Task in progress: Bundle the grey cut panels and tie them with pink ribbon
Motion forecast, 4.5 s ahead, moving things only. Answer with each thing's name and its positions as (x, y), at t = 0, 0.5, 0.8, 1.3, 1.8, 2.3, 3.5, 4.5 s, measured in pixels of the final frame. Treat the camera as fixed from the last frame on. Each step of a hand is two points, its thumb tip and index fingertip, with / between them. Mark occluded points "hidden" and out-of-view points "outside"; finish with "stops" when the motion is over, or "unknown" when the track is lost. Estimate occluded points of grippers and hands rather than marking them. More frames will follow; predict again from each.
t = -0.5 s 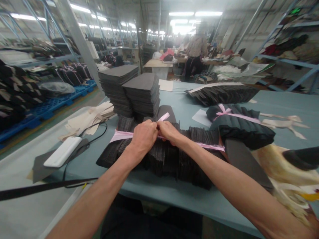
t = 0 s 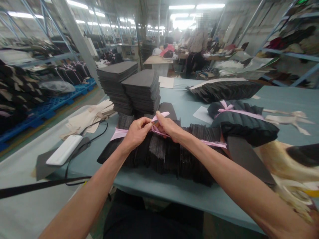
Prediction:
pink fabric ribbon: (155, 127) (153, 128) (151, 128) (149, 126) (150, 127) (155, 126) (153, 136) (153, 136)
left hand: (154, 123)/(153, 127) (155, 122)/(152, 126) (151, 119)/(151, 126) (149, 121)/(149, 126) (149, 126)/(148, 131) (151, 129)/(148, 134) (147, 135)/(141, 138) (145, 136)/(138, 140)
right hand: (156, 111)/(154, 130) (155, 125)/(161, 128) (151, 124)/(159, 129) (152, 125)/(157, 130) (154, 130)/(159, 134) (155, 130)/(162, 136) (161, 137)/(168, 139) (165, 134)/(171, 139)

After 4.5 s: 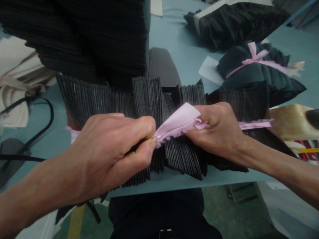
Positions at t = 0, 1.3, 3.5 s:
pink fabric ribbon: (164, 134) (166, 138) (157, 132)
left hand: (150, 142)/(134, 154) (161, 153)/(155, 169) (198, 137)/(196, 137)
right hand: (182, 121)/(200, 131) (168, 116)/(174, 115) (132, 125)/(145, 120)

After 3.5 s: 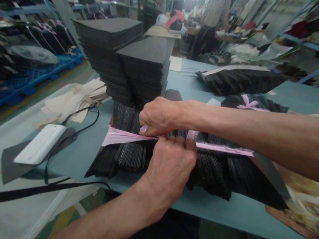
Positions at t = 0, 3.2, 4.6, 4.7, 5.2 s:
pink fabric ribbon: (158, 137) (163, 141) (176, 140) (174, 139) (172, 137)
left hand: (182, 147)/(183, 148) (181, 128)/(178, 135) (175, 121)/(176, 133) (173, 121)/(175, 131) (174, 120)/(173, 129)
right hand: (145, 130)/(152, 129) (142, 130)/(141, 128) (176, 136)/(192, 141) (175, 146)/(191, 145) (178, 144)/(182, 134)

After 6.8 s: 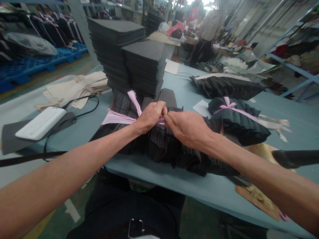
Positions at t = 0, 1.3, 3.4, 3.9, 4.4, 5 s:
pink fabric ribbon: (160, 121) (141, 119) (156, 117) stops
right hand: (168, 119)/(171, 127) (128, 110)/(139, 106) (158, 83)/(164, 93) (165, 88)/(172, 100) (160, 87)/(166, 109) (161, 88)/(164, 104)

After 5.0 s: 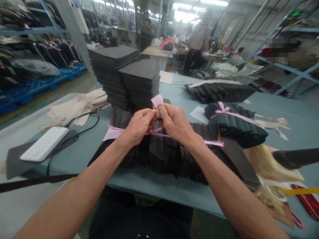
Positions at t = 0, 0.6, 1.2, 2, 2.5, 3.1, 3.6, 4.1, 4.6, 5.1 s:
pink fabric ribbon: (155, 130) (154, 129) (154, 128) (153, 125) (150, 124) (151, 126) (152, 126) (150, 128) stops
left hand: (159, 114)/(153, 120) (160, 111)/(153, 124) (153, 124)/(151, 132) (152, 128)/(149, 134) (153, 123)/(149, 134) (155, 124)/(148, 131) (156, 124)/(149, 128) (154, 123)/(150, 126) (150, 124)/(149, 127) (148, 127)/(148, 125)
right hand: (156, 105)/(161, 119) (158, 98)/(164, 112) (162, 92)/(163, 112) (149, 99)/(148, 112) (152, 99)/(152, 112) (149, 133)/(150, 134) (148, 131)/(159, 135) (147, 130)/(156, 135) (148, 132)/(157, 134) (151, 131)/(151, 127)

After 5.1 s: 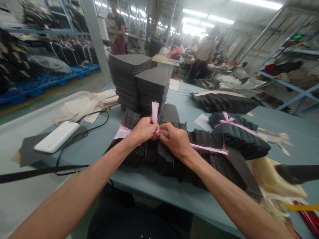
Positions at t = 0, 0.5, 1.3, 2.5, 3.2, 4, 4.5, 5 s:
left hand: (158, 129)/(159, 128) (162, 133)/(163, 125) (160, 133)/(157, 133) (160, 135)/(158, 139) (158, 132)/(158, 135) (162, 131)/(157, 137) (157, 138)/(152, 142) (159, 144)/(155, 145)
right hand: (160, 133)/(160, 129) (163, 132)/(162, 132) (163, 134)/(163, 138) (161, 134)/(164, 140) (161, 130)/(165, 133) (159, 126)/(166, 133) (167, 122)/(164, 121) (160, 119)/(156, 118)

